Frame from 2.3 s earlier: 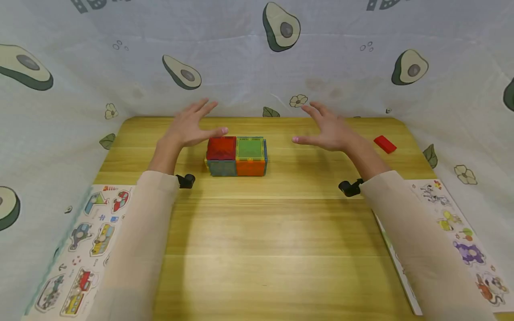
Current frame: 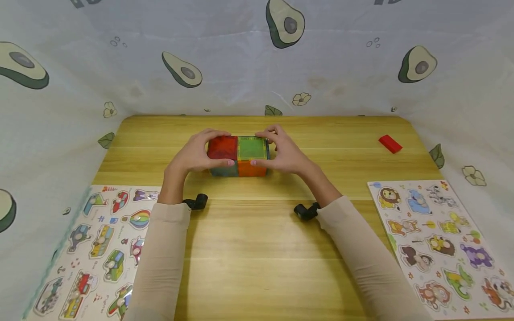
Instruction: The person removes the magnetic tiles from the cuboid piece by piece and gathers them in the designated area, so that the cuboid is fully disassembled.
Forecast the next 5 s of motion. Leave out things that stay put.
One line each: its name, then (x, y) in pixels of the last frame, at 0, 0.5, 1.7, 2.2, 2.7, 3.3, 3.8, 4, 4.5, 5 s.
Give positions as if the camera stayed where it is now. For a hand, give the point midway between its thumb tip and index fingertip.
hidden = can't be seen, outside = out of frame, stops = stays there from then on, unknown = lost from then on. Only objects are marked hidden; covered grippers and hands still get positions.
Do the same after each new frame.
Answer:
yellow square magnetic tile: (252, 147) (252, 148) (265, 146) (275, 136) (282, 134) stops
right hand: (263, 148) (262, 150) (276, 146) (286, 137) (293, 135) (291, 135) (291, 132) (291, 131) (292, 135) (281, 148)

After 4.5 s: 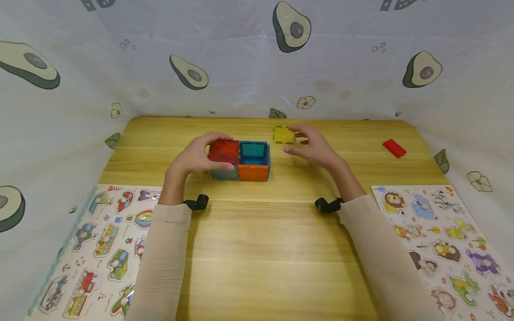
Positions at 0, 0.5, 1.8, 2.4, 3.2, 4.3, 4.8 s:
light blue patterned magnetic tile: (269, 160) (269, 160) (269, 161) (269, 161) (281, 153) (312, 137) (312, 137)
right hand: (296, 138) (285, 151) (276, 158) (276, 160) (287, 150) (319, 137) (319, 138)

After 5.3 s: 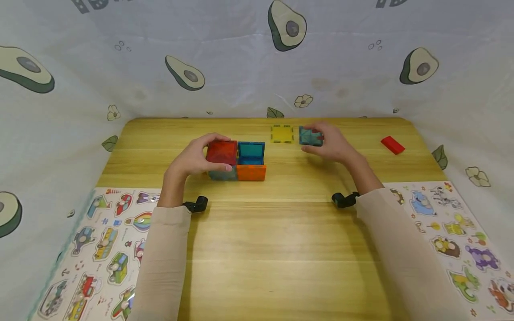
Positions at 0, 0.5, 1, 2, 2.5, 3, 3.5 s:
orange square magnetic tile: (251, 173) (251, 173) (251, 173) (251, 173) (251, 173) (258, 169) (282, 145)
right hand: (313, 138) (293, 147) (278, 159) (266, 171) (266, 171) (273, 164) (301, 142)

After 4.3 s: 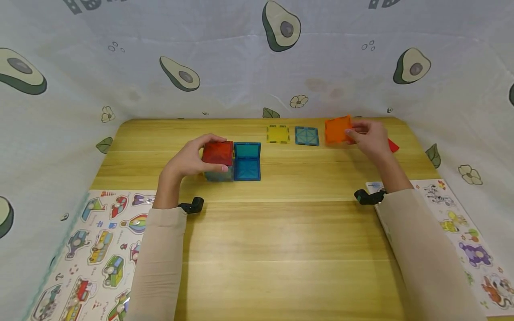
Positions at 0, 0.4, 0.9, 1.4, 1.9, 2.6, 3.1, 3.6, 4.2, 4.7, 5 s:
blue square magnetic tile: (247, 151) (247, 151) (247, 151) (247, 151) (247, 151) (247, 151) (247, 150) (247, 151) (250, 146) (264, 143) (275, 148)
right hand: (358, 127) (361, 133) (359, 138) (340, 127) (293, 141) (270, 146) (264, 147) (264, 147) (269, 143) (283, 134) (292, 138)

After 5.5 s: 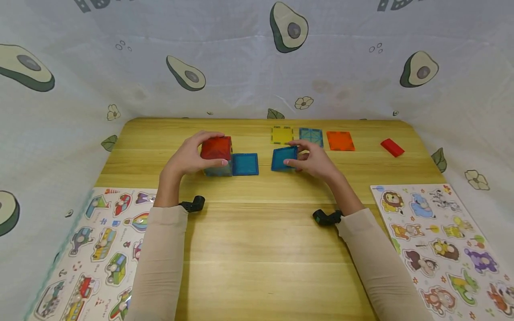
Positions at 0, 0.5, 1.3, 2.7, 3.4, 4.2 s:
right hand: (296, 152) (295, 158) (297, 153) (257, 163) (250, 165) (254, 167)

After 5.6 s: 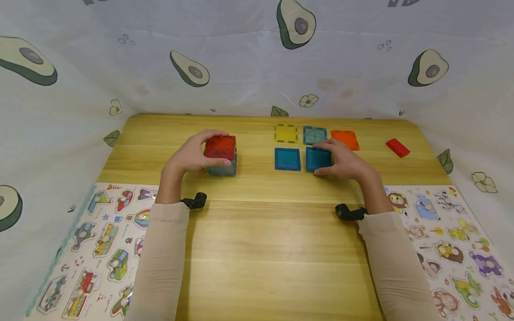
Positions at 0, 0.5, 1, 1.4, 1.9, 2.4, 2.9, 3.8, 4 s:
red square magnetic tile: (220, 147) (220, 147) (226, 146) (238, 148) (238, 148) (238, 148) (239, 148) (243, 146) (252, 145)
yellow and gray-blue magnetic tile cube: (222, 162) (221, 163) (228, 162) (239, 163) stops
right hand: (324, 160) (326, 160) (318, 153) (294, 148) (271, 146) (259, 147) (254, 148) (258, 148) (266, 146)

